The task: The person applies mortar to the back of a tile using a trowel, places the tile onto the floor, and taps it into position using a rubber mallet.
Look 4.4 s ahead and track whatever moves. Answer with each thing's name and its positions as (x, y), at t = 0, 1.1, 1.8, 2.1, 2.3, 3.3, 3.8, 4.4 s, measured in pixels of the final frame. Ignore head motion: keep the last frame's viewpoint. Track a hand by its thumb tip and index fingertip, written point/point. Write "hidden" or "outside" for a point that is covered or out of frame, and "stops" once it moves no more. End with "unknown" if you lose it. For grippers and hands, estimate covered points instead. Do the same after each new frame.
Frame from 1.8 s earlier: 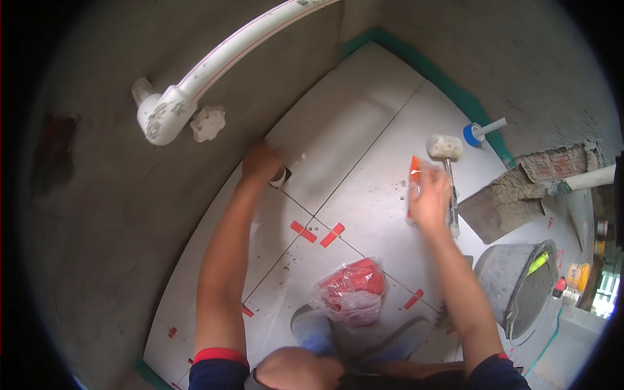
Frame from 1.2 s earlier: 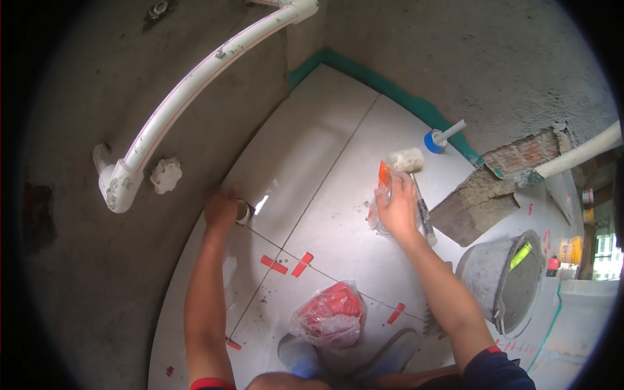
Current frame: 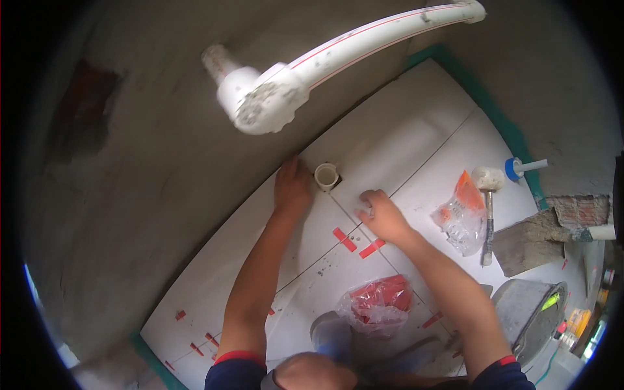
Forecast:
notched white tile: (395, 132) (395, 132) (395, 132) (399, 130) (401, 130) (411, 126) (417, 123) (463, 125)
left hand: (304, 175)/(304, 165) (440, 209)/(437, 180) (439, 206)/(440, 182) unknown
right hand: (360, 212)/(366, 199) (469, 103)/(474, 99) (463, 97)/(466, 108) (471, 94)/(472, 102) (472, 96)/(470, 99) unknown

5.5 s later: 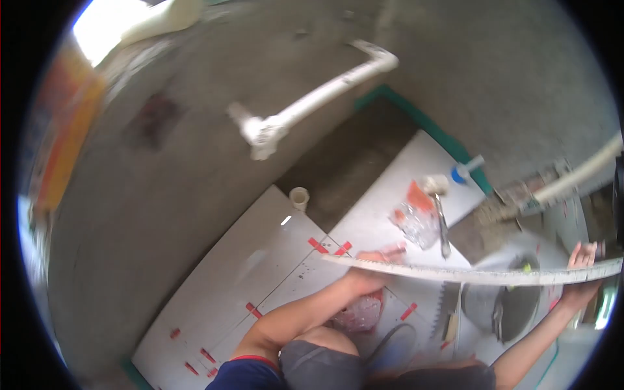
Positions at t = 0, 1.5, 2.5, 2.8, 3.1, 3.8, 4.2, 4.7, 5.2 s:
notched white tile: (478, 274) (390, 321) (373, 301) (373, 298) (382, 296) (384, 306) stops
trowel with lime green handle: (516, 267) (516, 267) (516, 267) (516, 267) (514, 262) (548, 348) (536, 355) (526, 343) (517, 336)
gray mortar bucket: (502, 295) (502, 295) (502, 295) (502, 295) (502, 295) (502, 295) (514, 280) (513, 275) (506, 280)
left hand: (387, 257)/(406, 249) (397, 259)/(402, 251) (341, 224)/(340, 225) (340, 229)/(325, 229) (355, 236)/(335, 227) (507, 344)/(509, 341) (508, 341)/(510, 337) (526, 234)/(530, 226) (535, 236)/(530, 231)
right hand: (600, 262)/(597, 245) (469, 353)/(460, 356) (485, 337)/(479, 345) (524, 300)/(527, 296) (507, 269)/(507, 261) (540, 360)/(540, 357) (532, 365)/(525, 366) (509, 356)/(519, 353) (499, 359)/(505, 358)

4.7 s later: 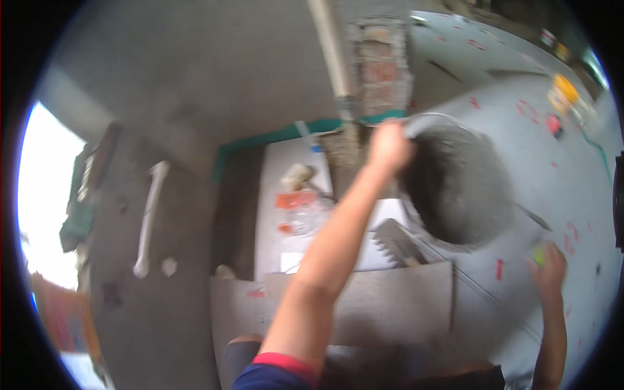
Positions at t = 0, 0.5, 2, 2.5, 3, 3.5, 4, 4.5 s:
trowel with lime green handle: (539, 234) (518, 240) (508, 199) (487, 214) (499, 210) (508, 217) (478, 239) (461, 242)
gray mortar bucket: (453, 183) (460, 190) (483, 214) (488, 220) (490, 227) (486, 225) (489, 225) (491, 225)
left hand: (408, 142)/(408, 129) (427, 129)/(421, 130) (518, 152)/(509, 149) (523, 167)/(513, 160) (521, 176)/(514, 169) (519, 178)/(509, 171) (517, 174)/(510, 166) (511, 172)/(504, 164)
right hand: (532, 261)/(543, 246) (517, 277)/(527, 269) (511, 243)/(513, 241) (481, 250)/(482, 242) (494, 239)/(493, 237) (506, 243)/(504, 240) (480, 264)/(482, 267) (451, 262)/(458, 263)

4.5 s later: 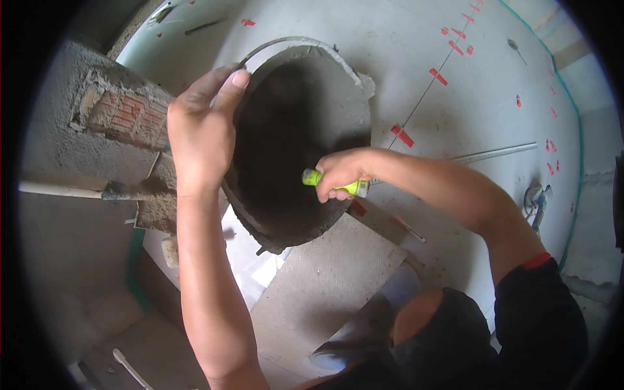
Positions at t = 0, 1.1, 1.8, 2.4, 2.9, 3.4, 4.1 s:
notched white tile: (317, 292) (317, 292) (318, 287) (323, 284) (324, 282) (322, 282) (325, 262)
trowel with lime green handle: (309, 176) (359, 171) (359, 270) (345, 283) (375, 265) (362, 216) (378, 194)
gray mortar bucket: (297, 146) (271, 77) (278, 80) stops
left hand: (244, 73)/(238, 71) (185, 98)/(189, 98) (253, 346)/(254, 350) (254, 344)/(270, 345) (256, 342)/(271, 347) (256, 344)/(272, 347) (258, 336)/(273, 342)
right hand: (322, 201)/(331, 195) (416, 216)/(420, 198) (390, 280)/(386, 267) (380, 284)/(368, 276) (400, 268)/(391, 256) (396, 239)/(383, 222) (409, 196)/(399, 185)

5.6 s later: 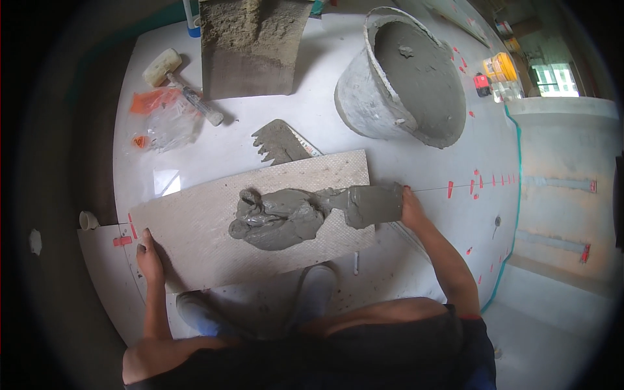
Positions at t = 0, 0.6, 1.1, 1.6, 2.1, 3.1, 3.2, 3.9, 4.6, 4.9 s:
notched white tile: (255, 222) (256, 221) (256, 224) (254, 224) (247, 228) (252, 227) (248, 226) (229, 223) (218, 227) (221, 225)
trowel with lime green handle: (380, 203) (405, 217) (385, 208) (334, 244) (284, 241) (371, 234) (356, 240) (252, 226) (227, 176) (175, 215)
left hand: (145, 231)/(148, 243) (146, 231)/(149, 242) (144, 232)/(151, 245) (148, 232)/(150, 242) (149, 231)/(157, 247) (150, 231)/(153, 241) (151, 232)/(156, 240) stops
right hand: (397, 203)/(396, 189) (412, 238)/(412, 226) (408, 226)/(409, 219) (361, 264)/(353, 271) (297, 279)/(311, 260) (372, 262)/(382, 254) (365, 261)/(366, 265) (275, 249)/(287, 224) (251, 198)/(269, 175) (194, 224)/(215, 210)

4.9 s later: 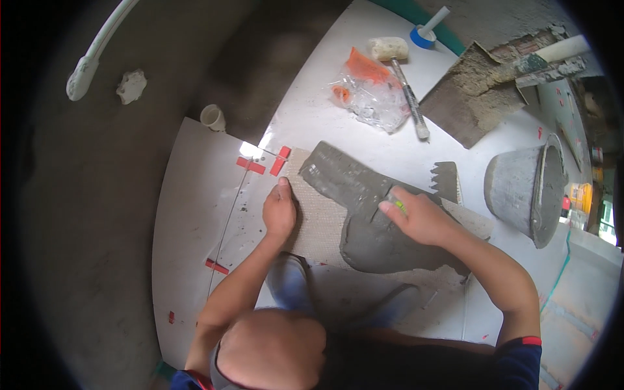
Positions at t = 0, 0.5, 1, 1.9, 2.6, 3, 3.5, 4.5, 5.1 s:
notched white tile: (375, 216) (374, 216) (379, 220) (368, 215) (367, 217) (365, 217) (367, 221) (366, 216) (363, 217)
trowel with lime green handle: (361, 187) (431, 218) (415, 249) (363, 140) (381, 148) (317, 133) (320, 158) (382, 220) (386, 235)
left hand: (283, 179)/(290, 192) (285, 178)/(293, 194) (284, 174)/(295, 197) (280, 174)/(296, 197) (274, 176)/(296, 199) (275, 178)/(297, 195) (270, 178)/(297, 192) (275, 177)/(292, 182) (279, 177)/(290, 190)
right hand: (389, 209)/(400, 206) (444, 244)/(450, 230) (441, 269)/(450, 253) (389, 173)/(402, 156) (402, 175)/(414, 164) (347, 154)/(362, 139) (342, 162)/(363, 157) (403, 245)/(417, 239) (406, 265)/(416, 250)

